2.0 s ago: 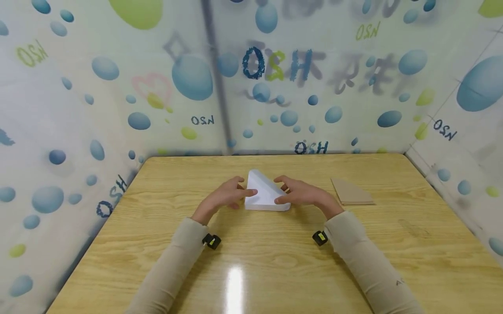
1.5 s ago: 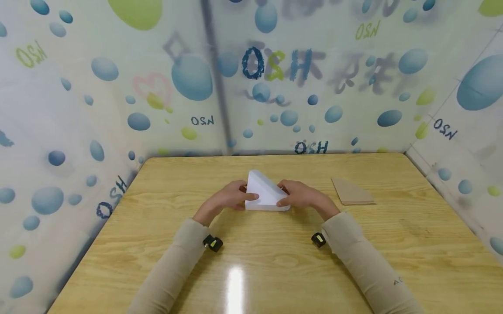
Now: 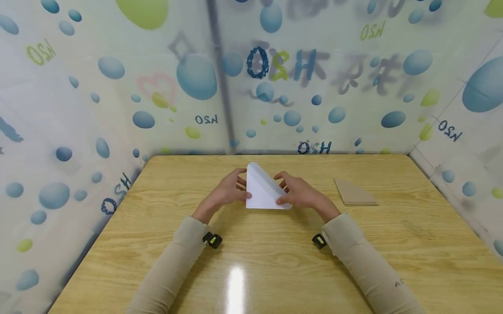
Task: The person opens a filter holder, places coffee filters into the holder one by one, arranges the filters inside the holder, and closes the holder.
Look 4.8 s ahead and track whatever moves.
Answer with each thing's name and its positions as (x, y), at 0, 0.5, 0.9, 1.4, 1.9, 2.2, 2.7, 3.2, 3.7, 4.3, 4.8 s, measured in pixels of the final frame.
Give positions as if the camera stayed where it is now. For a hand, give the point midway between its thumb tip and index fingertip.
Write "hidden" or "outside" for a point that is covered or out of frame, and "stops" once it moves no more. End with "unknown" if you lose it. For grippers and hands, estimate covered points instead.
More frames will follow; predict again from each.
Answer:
white filter holder with translucent lid: (264, 190) (265, 191) (264, 195) (264, 197) (263, 197) (263, 196) (262, 197) (264, 196) (265, 197) (268, 199) (269, 199)
left hand: (244, 182) (247, 189) (248, 192) (250, 198) stops
right hand: (270, 190) (269, 189) (267, 192) (267, 197) (263, 196) (260, 194) (260, 194) (263, 193) (266, 191) (274, 189) (278, 186)

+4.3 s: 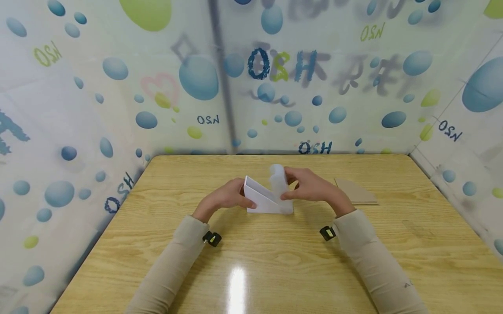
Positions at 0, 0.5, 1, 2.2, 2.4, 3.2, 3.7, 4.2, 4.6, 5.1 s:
right hand: (274, 188) (279, 186) (284, 186) (300, 185) (303, 185) (310, 186) (314, 188) (314, 188) (324, 182) (344, 178)

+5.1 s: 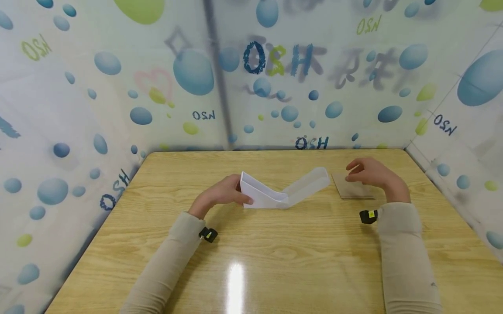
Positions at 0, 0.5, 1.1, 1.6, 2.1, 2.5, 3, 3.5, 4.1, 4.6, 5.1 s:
brown paper coffee filter: (351, 188) (351, 188) (348, 187) (349, 186) (349, 186) (348, 185) (349, 185) (349, 184) (350, 183) (349, 178) (348, 173)
right hand: (341, 173) (350, 183) (351, 185) (351, 184) (350, 184) (350, 184) (350, 184) (354, 179) (355, 178) (354, 171) (354, 166)

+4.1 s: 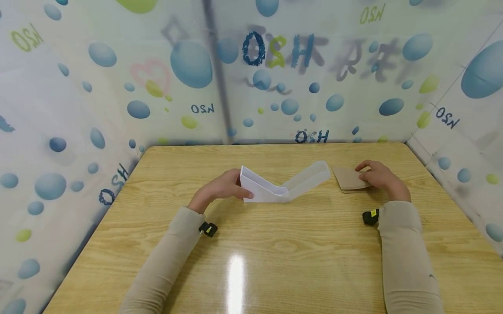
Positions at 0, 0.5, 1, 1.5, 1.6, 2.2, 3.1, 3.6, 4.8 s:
brown paper coffee filter: (351, 178) (351, 173) (350, 168) (347, 160) (347, 158) (344, 149) (340, 138) (335, 137) (329, 137)
right hand: (355, 172) (355, 165) (355, 160) (354, 155) (353, 153) (351, 146) (350, 136) (344, 136) (338, 135)

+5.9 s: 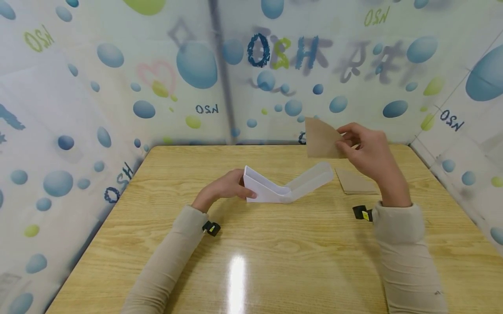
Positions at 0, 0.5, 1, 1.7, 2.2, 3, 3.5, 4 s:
brown paper coffee filter: (323, 140) (318, 141) (312, 142) (306, 145) (298, 148) (283, 158) (275, 162) (271, 166)
right hand: (333, 139) (327, 140) (322, 145) (315, 148) (307, 151) (293, 159) (285, 164) (279, 168)

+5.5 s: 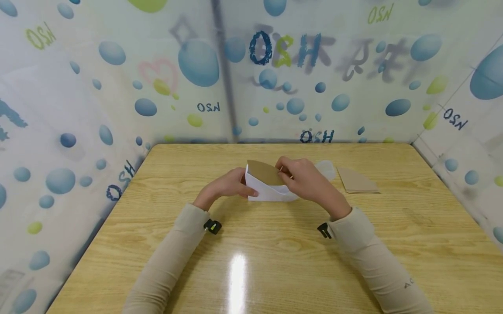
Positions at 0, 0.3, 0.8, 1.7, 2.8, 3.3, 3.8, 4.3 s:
right hand: (272, 174) (273, 174) (272, 174) (271, 175) (270, 181) (270, 183) stops

